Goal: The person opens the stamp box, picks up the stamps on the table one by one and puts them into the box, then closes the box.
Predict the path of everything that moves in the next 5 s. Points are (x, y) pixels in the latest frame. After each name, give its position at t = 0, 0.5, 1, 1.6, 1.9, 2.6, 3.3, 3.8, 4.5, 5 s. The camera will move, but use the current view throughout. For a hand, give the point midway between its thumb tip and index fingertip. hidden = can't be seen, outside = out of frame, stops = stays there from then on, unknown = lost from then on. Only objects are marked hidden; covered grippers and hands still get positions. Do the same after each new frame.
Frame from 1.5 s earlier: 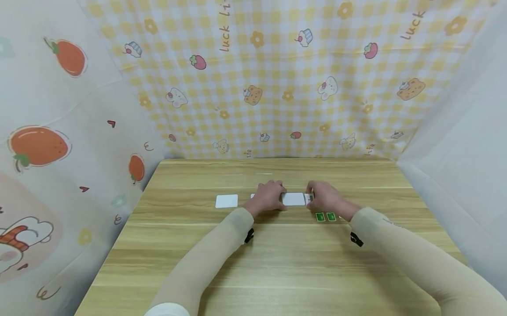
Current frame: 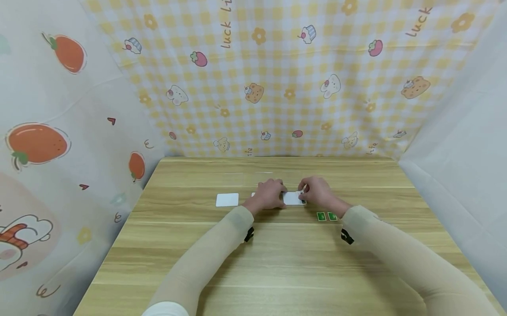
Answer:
right hand: (297, 196) (296, 195) (296, 196) (299, 189) (302, 189) (312, 186) (323, 196) stops

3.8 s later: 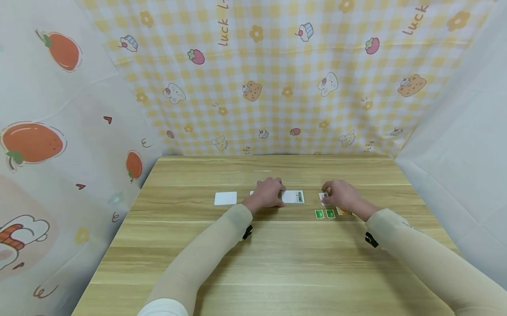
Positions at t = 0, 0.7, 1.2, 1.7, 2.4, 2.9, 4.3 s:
white stamp with dark picture: (324, 198) (324, 198) (324, 198) (323, 196) (316, 192) (303, 187) (288, 195)
right hand: (321, 197) (321, 199) (321, 197) (320, 194) (313, 190) (299, 186) (284, 194)

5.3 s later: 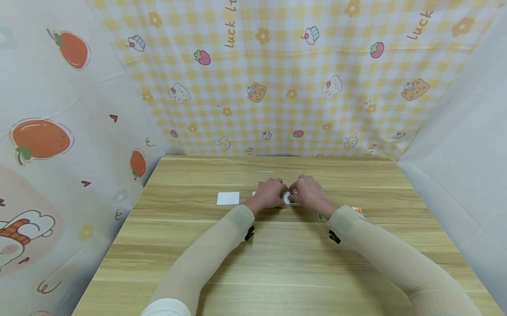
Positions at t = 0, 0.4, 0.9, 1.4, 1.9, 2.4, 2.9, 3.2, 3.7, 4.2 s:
left hand: (286, 200) (286, 200) (286, 200) (283, 195) (278, 195) (262, 196) (255, 199) stops
right hand: (286, 196) (286, 196) (288, 189) (299, 189) (309, 197) (316, 210) (316, 217) (318, 217) stops

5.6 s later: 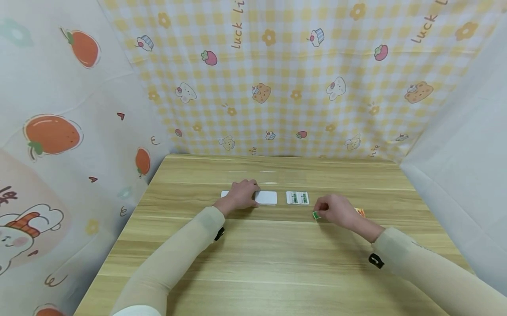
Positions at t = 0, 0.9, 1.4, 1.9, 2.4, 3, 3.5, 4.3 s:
green stamp: (316, 215) (291, 198) (275, 195) (271, 196) stops
right hand: (315, 215) (288, 197) (271, 194) (267, 196) (267, 195) (267, 195) (266, 189) (295, 193)

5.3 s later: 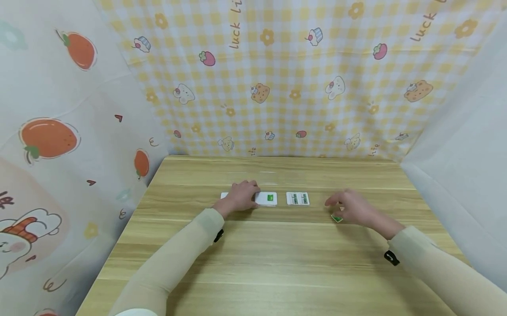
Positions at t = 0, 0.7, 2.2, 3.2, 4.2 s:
green stamp: (337, 218) (335, 215) (316, 205) (283, 187) (266, 187)
right hand: (328, 211) (331, 218) (315, 205) (281, 187) (263, 188)

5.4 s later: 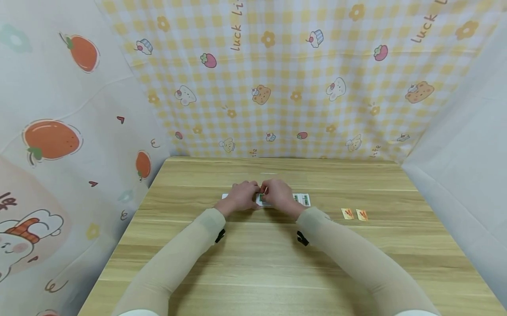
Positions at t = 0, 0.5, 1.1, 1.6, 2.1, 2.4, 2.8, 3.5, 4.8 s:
left hand: (259, 201) (259, 201) (258, 202) (258, 202) (257, 198) (253, 196) (242, 196) (230, 198) (223, 201)
right hand: (260, 197) (260, 194) (264, 188) (275, 188) (297, 190) (313, 192) (330, 197) (343, 209) (344, 215)

